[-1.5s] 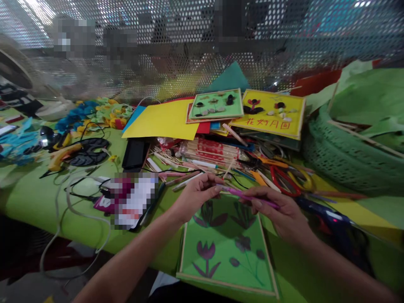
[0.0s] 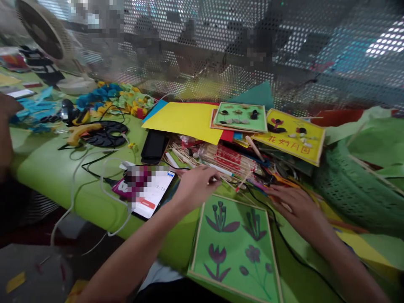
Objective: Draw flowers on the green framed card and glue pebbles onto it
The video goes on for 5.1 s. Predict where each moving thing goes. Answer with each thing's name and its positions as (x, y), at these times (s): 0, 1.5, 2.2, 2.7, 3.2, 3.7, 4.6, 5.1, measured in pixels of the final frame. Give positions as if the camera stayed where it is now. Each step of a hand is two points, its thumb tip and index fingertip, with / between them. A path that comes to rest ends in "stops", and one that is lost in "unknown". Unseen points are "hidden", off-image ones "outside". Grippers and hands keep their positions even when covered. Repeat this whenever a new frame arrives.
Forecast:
thin wooden stick: hidden (384, 237) (391, 284) hidden hidden hidden hidden hidden
left hand: (216, 181)/(218, 183) (235, 226)/(229, 221) (226, 229)/(220, 223) (210, 243)/(217, 218) (212, 244)/(215, 215) (216, 244)/(220, 232) (212, 235)/(219, 225) (219, 249)/(223, 233)
right hand: (274, 201)/(267, 192) outside outside unknown

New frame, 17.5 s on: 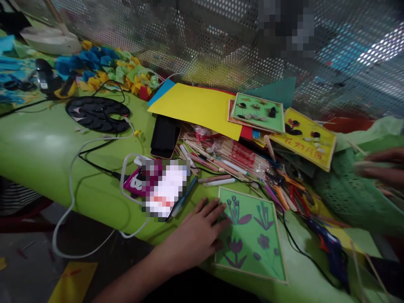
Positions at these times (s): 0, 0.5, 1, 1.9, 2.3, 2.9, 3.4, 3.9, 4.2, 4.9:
small grey pebble: hidden hidden hidden (217, 180) (219, 183) (217, 184) (215, 192) (216, 194) stops
pale oblong pebble: hidden (214, 185) (208, 172) stops
dark mottled pebble: hidden (225, 183) (218, 173) stops
left hand: (223, 245)/(231, 222) (226, 246)/(229, 223) (227, 246)/(230, 222) (226, 245)/(231, 222) (226, 242)/(232, 221) (221, 192)/(216, 184) (220, 196)/(214, 187) (221, 197)/(215, 190) stops

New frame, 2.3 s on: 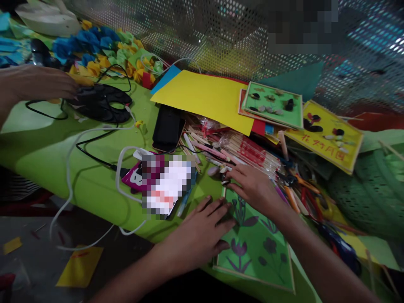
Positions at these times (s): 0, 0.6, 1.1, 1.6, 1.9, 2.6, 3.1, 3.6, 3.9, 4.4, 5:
small grey pebble: (225, 181) (224, 184) (220, 192) (222, 195) (222, 196) (223, 196) (219, 193) (221, 197) (219, 198) (218, 195) (222, 195)
left hand: (229, 245)/(237, 222) (228, 193)/(222, 183) (227, 197)/(219, 186) (228, 199)/(220, 190) (229, 199)/(222, 191) (227, 197)/(220, 191) (225, 197)/(219, 187) (231, 205)/(222, 191) (231, 206)/(222, 192) (228, 203)/(219, 188) (230, 202)/(223, 187)
right hand: (230, 182)/(228, 180) (230, 186)/(228, 185) (229, 196)/(226, 189) (231, 195)/(230, 199) (231, 196)/(226, 193) (238, 192)/(234, 194) outside (227, 199)/(224, 196) (226, 202)/(222, 202) (232, 214)/(232, 219) (233, 201)/(228, 198)

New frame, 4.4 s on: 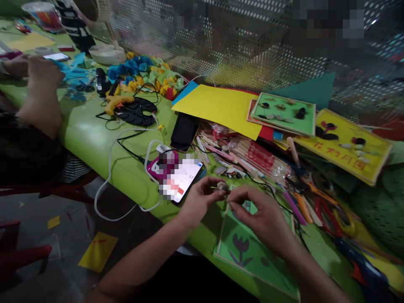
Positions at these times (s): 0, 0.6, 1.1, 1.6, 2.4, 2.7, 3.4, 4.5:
right hand: (233, 203)/(232, 206) (235, 193)/(230, 190) (230, 190)/(226, 188) (228, 190)/(227, 189) (227, 190)/(227, 190) (227, 190)/(226, 190) (228, 191)/(230, 191) (231, 191)/(231, 187)

